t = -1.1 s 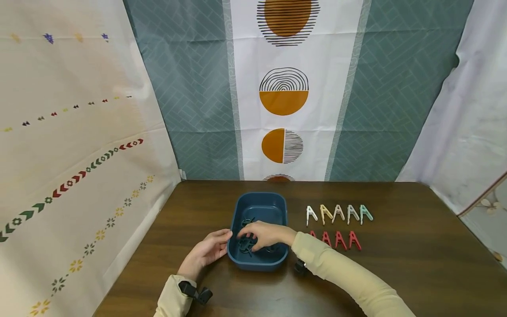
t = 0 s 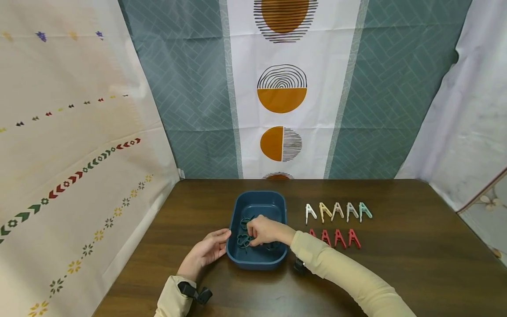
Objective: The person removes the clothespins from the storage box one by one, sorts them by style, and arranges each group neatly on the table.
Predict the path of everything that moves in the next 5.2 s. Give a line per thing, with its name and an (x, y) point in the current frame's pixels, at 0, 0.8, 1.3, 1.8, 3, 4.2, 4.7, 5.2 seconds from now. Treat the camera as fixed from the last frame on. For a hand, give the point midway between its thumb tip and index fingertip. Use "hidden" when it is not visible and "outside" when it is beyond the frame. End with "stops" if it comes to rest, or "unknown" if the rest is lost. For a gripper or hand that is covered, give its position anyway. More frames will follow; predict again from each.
dark green round clothespin: (244, 241) (248, 242) (247, 244) (250, 237) (280, 219) (303, 222) (310, 220) (324, 223)
right hand: (246, 241) (243, 245) (242, 247) (243, 240) (275, 220) (298, 222) (304, 222) (318, 223)

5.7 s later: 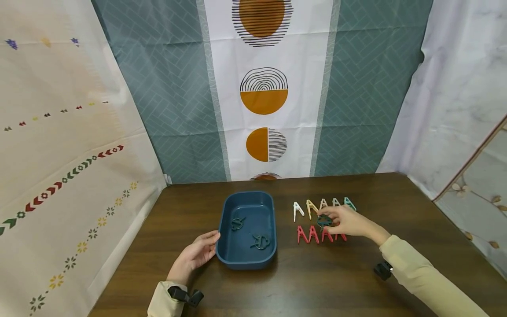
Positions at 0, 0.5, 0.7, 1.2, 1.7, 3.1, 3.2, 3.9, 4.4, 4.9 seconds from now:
dark green round clothespin: (325, 221) (338, 222) (342, 222) (352, 225) (353, 228) stops
right hand: (319, 223) (332, 223) (336, 223) (346, 225) (348, 227) (341, 217) (339, 215) (323, 211) (312, 213) (300, 212)

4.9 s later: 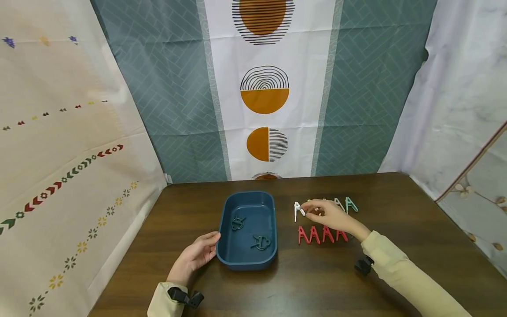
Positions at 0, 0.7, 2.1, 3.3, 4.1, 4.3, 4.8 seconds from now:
right hand: (301, 212) (282, 212) (249, 224) (237, 222) (234, 232) stops

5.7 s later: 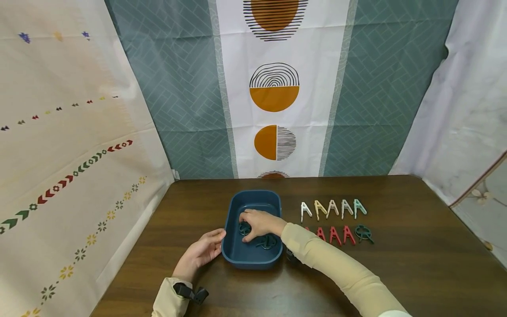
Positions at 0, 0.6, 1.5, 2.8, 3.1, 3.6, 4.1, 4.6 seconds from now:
dark green round clothespin: (245, 229) (246, 217) (257, 209) (282, 207) (288, 209) (303, 211) (323, 212) (329, 223)
right hand: (238, 232) (238, 220) (249, 212) (274, 209) (281, 211) (295, 213) (314, 214) (320, 225)

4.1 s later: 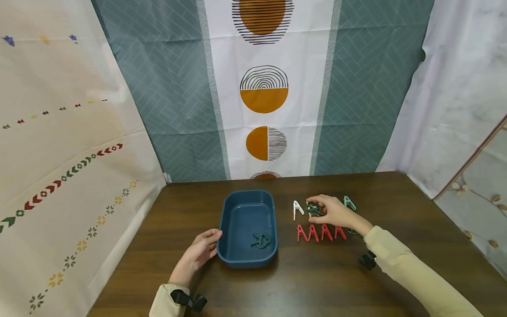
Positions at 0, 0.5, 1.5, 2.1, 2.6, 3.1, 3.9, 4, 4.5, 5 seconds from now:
dark green round clothespin: (352, 231) (352, 231) (352, 231) (353, 229) (353, 228) (351, 231) (329, 258) stops
dark green round clothespin: (314, 210) (321, 219) (309, 255) stops
right hand: (306, 211) (312, 222) (301, 259) (323, 238) (343, 230) (340, 234) (291, 239) (277, 236) (255, 243) (248, 233)

